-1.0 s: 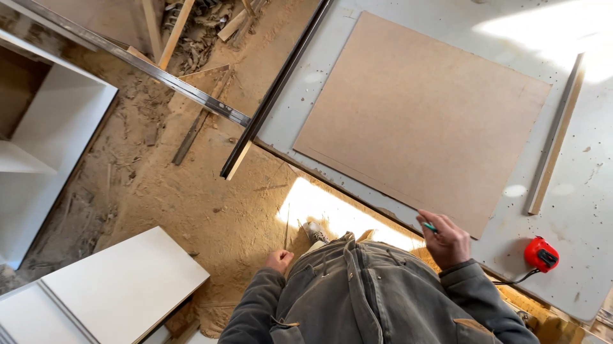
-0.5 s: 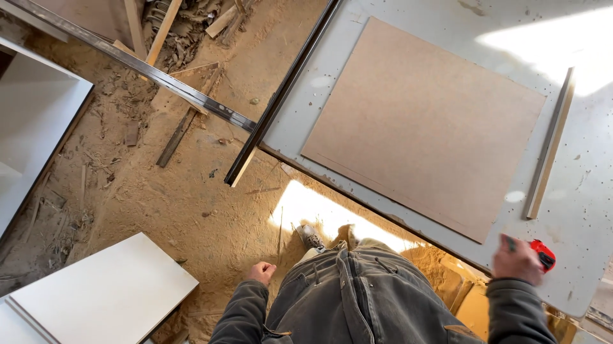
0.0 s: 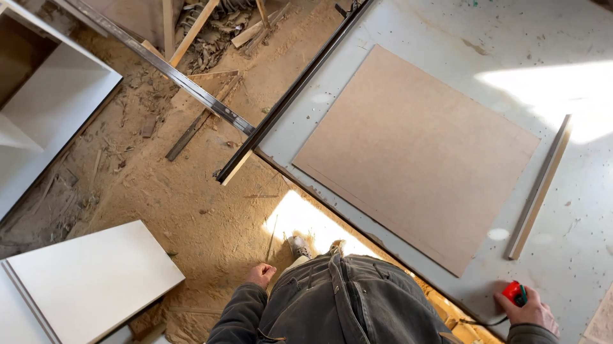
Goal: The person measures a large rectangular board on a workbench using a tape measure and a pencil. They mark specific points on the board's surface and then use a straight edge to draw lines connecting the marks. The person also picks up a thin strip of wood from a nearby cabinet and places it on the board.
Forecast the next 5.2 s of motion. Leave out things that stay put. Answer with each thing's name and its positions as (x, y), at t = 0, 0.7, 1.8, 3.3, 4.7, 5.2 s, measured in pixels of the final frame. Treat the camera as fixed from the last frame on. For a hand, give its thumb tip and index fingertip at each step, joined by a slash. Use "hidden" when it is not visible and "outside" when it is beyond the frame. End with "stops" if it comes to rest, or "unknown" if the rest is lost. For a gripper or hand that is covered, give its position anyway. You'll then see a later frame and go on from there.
red tape measure: (515, 293) (291, 261) (191, 317) (156, 190) hidden hidden
green pencil: (437, 267) (330, 246) (262, 275) (219, 195) hidden hidden
left hand: (276, 266)/(274, 268) (292, 233)/(311, 230) (230, 285)/(239, 285) (161, 215)/(183, 204) (172, 209)/(188, 209) (171, 222)/(185, 222)
right hand: (496, 292)/(528, 286) (316, 255)/(310, 234) (241, 287)/(249, 282) (202, 197)/(209, 183) unknown

